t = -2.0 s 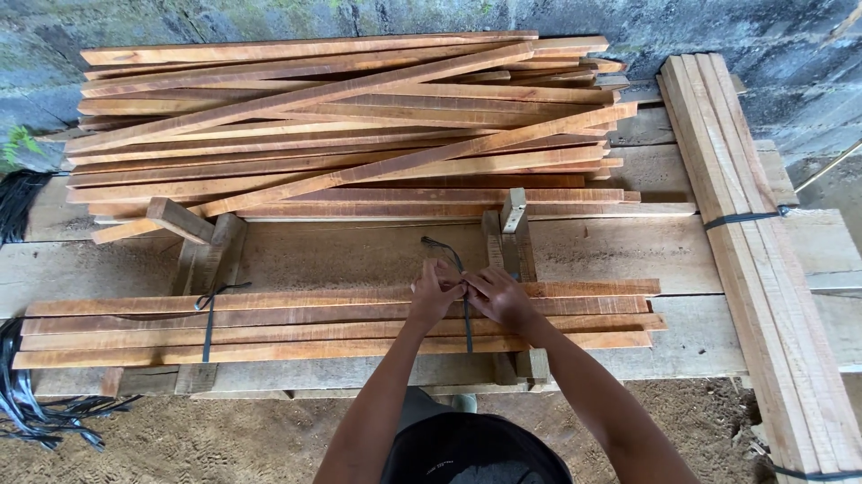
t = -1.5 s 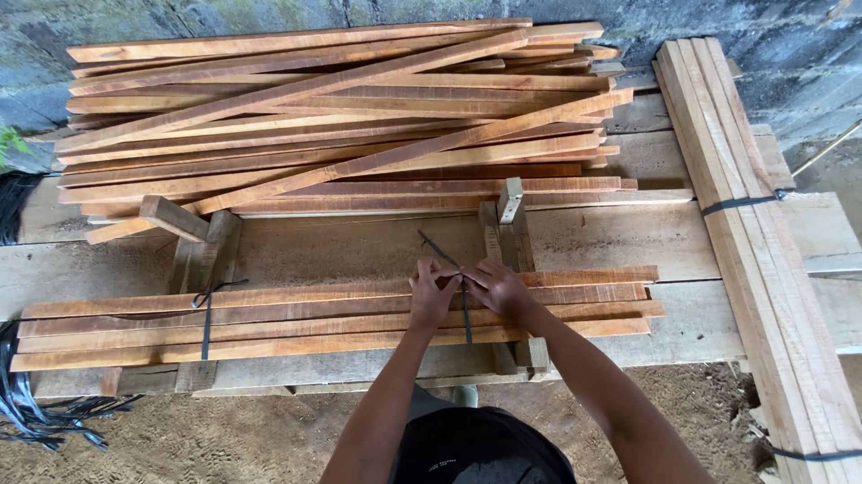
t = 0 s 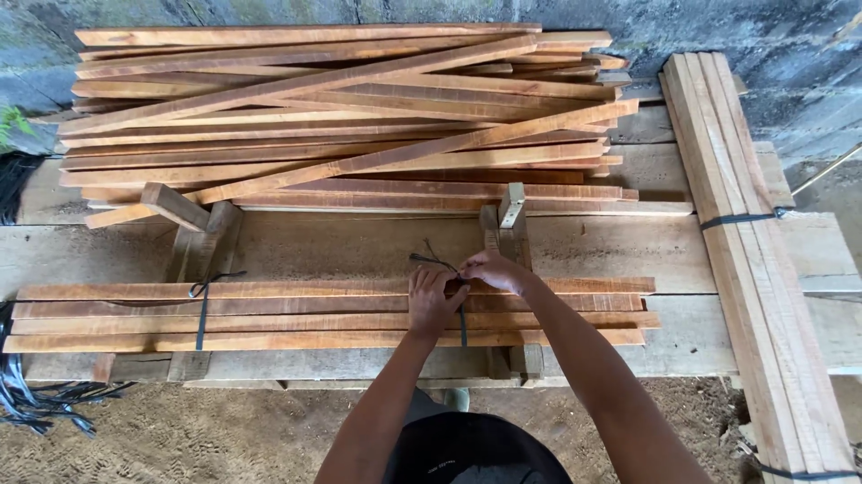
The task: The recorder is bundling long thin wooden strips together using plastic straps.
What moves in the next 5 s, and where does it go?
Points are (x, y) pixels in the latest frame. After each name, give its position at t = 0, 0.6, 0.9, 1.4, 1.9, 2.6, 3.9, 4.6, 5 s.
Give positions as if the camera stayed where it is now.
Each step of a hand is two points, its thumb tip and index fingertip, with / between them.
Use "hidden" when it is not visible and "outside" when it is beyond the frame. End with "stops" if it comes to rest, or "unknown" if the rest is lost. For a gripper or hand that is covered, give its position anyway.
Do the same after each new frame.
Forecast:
strapped bundle of reddish wooden strips: (333, 315) (333, 315) (333, 315) (333, 315) (333, 315) (333, 315) (319, 317) (298, 295) (286, 289)
black plastic strap: (459, 286) (459, 282) (461, 280) (461, 280) (463, 283) (465, 285) (476, 275) stops
left hand: (467, 283)/(454, 277) (457, 276)/(452, 280) (456, 276)/(453, 279) (456, 282)/(454, 288) (466, 284)/(462, 288) (458, 284)/(460, 303) (309, 281)/(303, 282) (311, 278)/(293, 282) (311, 270)/(291, 280)
right hand: (459, 275)/(457, 276) (458, 268)/(459, 275) (463, 268)/(467, 266) (466, 264)/(470, 262) (473, 261)/(476, 261) (453, 246)/(460, 247) (443, 268)/(456, 281) (369, 261)/(410, 278) (372, 259)/(410, 279)

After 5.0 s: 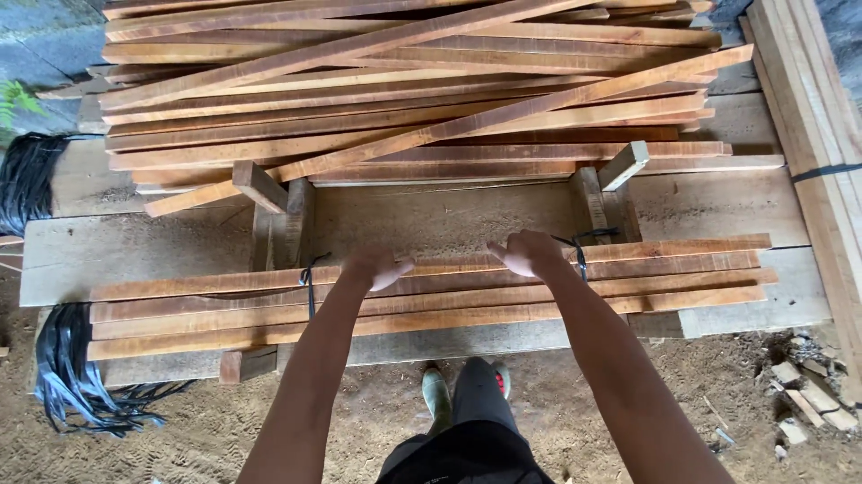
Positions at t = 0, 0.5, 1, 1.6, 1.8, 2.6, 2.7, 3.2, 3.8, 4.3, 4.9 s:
strapped bundle of reddish wooden strips: (436, 292) (436, 300) (447, 311) (451, 311) (451, 313) (455, 291) (452, 271) (447, 273) (455, 260) (454, 262) (464, 261)
black plastic strap: (580, 255) (580, 255) (580, 255) (580, 255) (580, 255) (562, 266) (564, 262) (560, 268) (564, 261) (560, 261) (606, 231)
left hand: (416, 263)/(382, 273) (388, 245)/(384, 247) (379, 290)/(355, 254) (337, 318)/(357, 273) (334, 315)/(360, 274) (324, 276)/(337, 252) (318, 261)/(316, 236) (335, 280)/(325, 228) (321, 269)/(318, 234) (320, 267)/(321, 232) (414, 260)/(410, 229)
right hand: (484, 247)/(516, 266) (507, 236)/(517, 236) (509, 270)/(532, 235) (551, 299)/(537, 259) (554, 299)/(535, 261) (575, 268)/(562, 234) (573, 253)/(563, 213) (555, 252)/(562, 213) (562, 245)/(551, 204) (560, 245)/(548, 210) (507, 256)/(502, 220)

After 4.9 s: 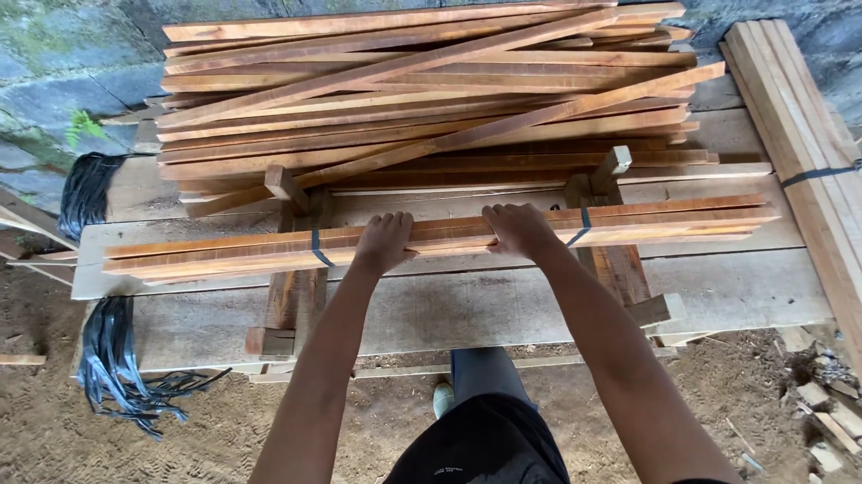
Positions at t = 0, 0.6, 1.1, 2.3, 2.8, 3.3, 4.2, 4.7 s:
black plastic strap: (585, 225) (583, 220) (581, 220) (579, 222) (579, 231) (571, 236) stops
left hand: (409, 255)/(405, 224) (408, 254)/(404, 224) (406, 255)/(403, 222) (414, 257)/(406, 224) (466, 258)/(463, 223) (502, 256)/(501, 222) (570, 246)/(567, 218) (570, 246)/(568, 217)
right hand: (493, 248)/(488, 215) (492, 244)/(491, 216) (490, 246)/(489, 218) (480, 247)/(493, 213) (494, 248)/(493, 217) (638, 243)/(634, 214) (668, 240)/(662, 209) (658, 237)/(658, 202)

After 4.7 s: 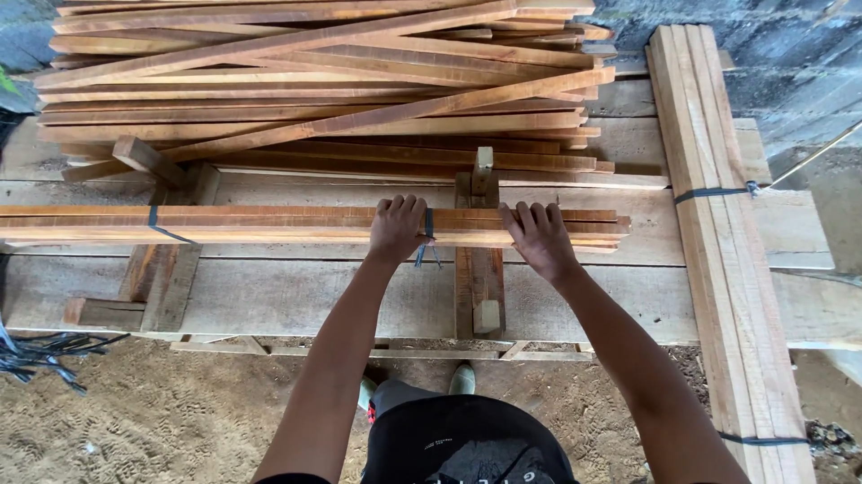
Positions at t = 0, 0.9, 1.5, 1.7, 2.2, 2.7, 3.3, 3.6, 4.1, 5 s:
black plastic strap: (428, 229) (430, 230) (432, 231) (431, 230) (431, 234) (410, 259) (397, 255) (386, 253) (382, 251) (388, 256)
left hand: (424, 240)/(419, 210) (426, 245)/(420, 214) (429, 245)/(422, 214) (422, 246)/(419, 212) (373, 237)/(343, 218) (371, 241)/(346, 214) (229, 245)/(216, 208) (223, 240)/(208, 208) (225, 235)/(209, 204) (234, 241)/(218, 210)
right hand: (521, 238)/(504, 202) (507, 247)/(520, 217) (495, 246)/(521, 222) (493, 245)/(521, 221) (489, 248)/(518, 223) (392, 245)/(408, 212) (392, 241)/(409, 210) (395, 238)/(407, 213) (389, 240)/(401, 207) (386, 240)/(395, 203)

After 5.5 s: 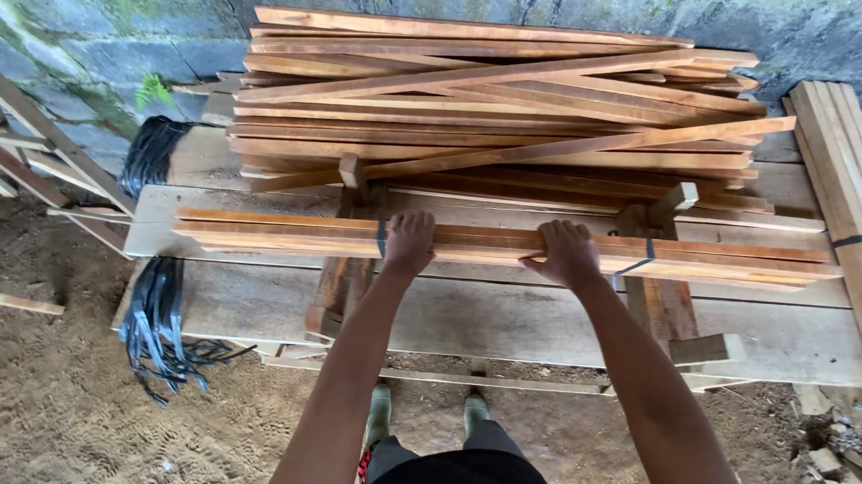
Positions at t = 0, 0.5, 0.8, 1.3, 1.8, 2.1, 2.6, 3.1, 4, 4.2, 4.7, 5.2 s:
black plastic strap: (648, 253) (630, 242) (616, 238) (599, 234) (597, 235) (597, 242) (592, 234) (598, 240) (587, 258) stops
left hand: (424, 250)/(426, 226) (369, 245)/(369, 211) (296, 243)/(284, 209) (311, 237)/(282, 209) (311, 237)/(284, 211) (310, 238)/(284, 213) (304, 232)/(285, 210) (229, 201)/(225, 209) (206, 208)/(240, 209) (209, 215)/(240, 214) (209, 212)/(242, 212) (221, 209)/(240, 212)
right hand: (526, 266)/(542, 234) (423, 251)/(437, 220) (427, 246)/(438, 219) (418, 244)/(439, 220) (423, 244)/(440, 223) (423, 245)/(439, 225) (422, 244)/(438, 216) (385, 249)/(398, 221) (315, 243)/(331, 222) (314, 246)/(332, 221) (300, 245)/(327, 224) (301, 243)/(324, 219)

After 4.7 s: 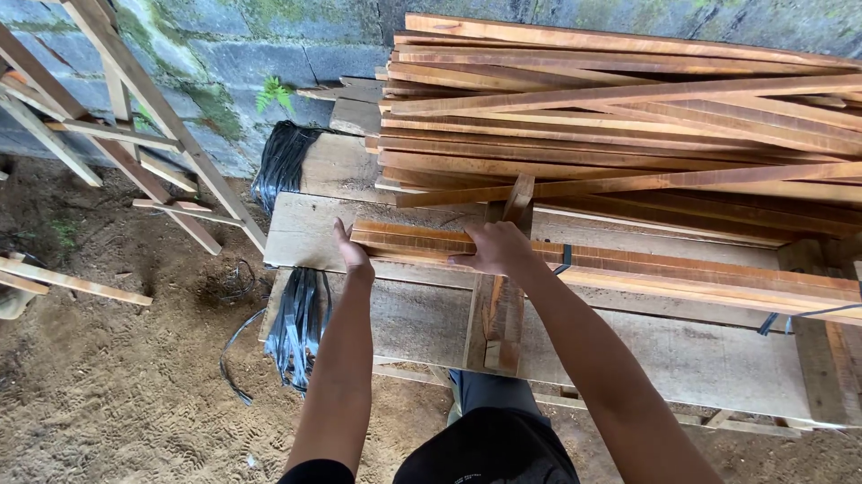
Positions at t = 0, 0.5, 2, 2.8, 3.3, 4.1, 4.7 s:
strapped bundle of reddish wooden strips: (673, 278) (674, 276) (695, 274) (695, 272) (674, 273) (660, 265) (664, 266)
black plastic strap: (832, 309) (833, 307) outside outside outside (795, 314) (794, 316)
left hand: (333, 217)/(359, 218) (346, 215)/(362, 219) (428, 216)/(412, 231) (542, 270)/(516, 235) (554, 274)/(562, 239) (550, 271)/(554, 233) (564, 273)/(554, 239)
right hand: (453, 264)/(475, 242) (453, 262)/(470, 235) (565, 272)/(586, 251) (561, 273)/(581, 249) (581, 276)/(579, 246) (768, 295)/(779, 270) (764, 297)/(767, 263)

